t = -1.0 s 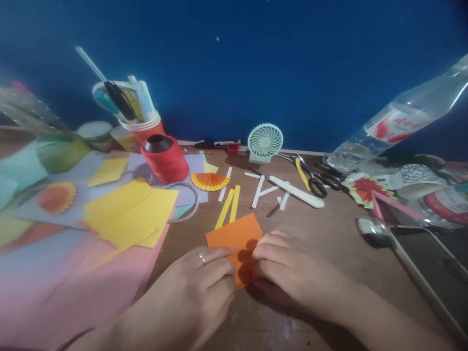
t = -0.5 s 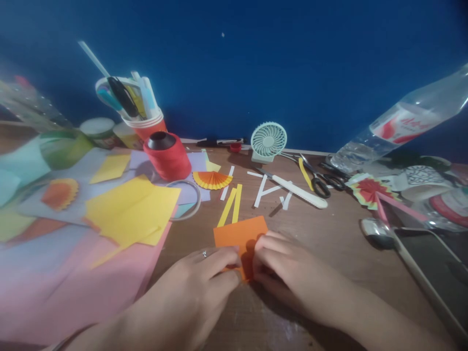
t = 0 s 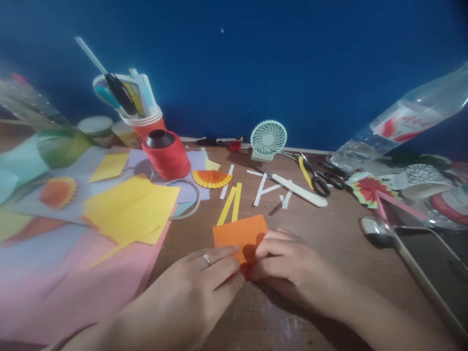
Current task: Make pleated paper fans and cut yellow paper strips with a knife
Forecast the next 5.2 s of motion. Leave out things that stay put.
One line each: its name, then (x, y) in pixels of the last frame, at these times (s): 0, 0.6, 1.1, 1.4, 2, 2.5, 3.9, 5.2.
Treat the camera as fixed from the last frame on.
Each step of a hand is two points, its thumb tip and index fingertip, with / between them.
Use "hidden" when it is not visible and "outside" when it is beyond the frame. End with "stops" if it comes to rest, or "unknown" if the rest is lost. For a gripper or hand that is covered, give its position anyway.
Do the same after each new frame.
orange paper square: (244, 248) (243, 247) (243, 247) (244, 245) (244, 246) (245, 247) (247, 291) (252, 277)
left hand: (225, 292)/(247, 284) (226, 292)/(235, 297) (226, 289)/(243, 290) (222, 282)/(236, 282) (228, 291)/(244, 290) unknown
right hand: (255, 276)/(251, 280) (256, 277)/(248, 281) (260, 278)/(266, 282) (258, 279)/(252, 279) (258, 281)/(258, 285) (257, 280)/(251, 280) (276, 296)/(258, 294) (263, 285)/(255, 277)

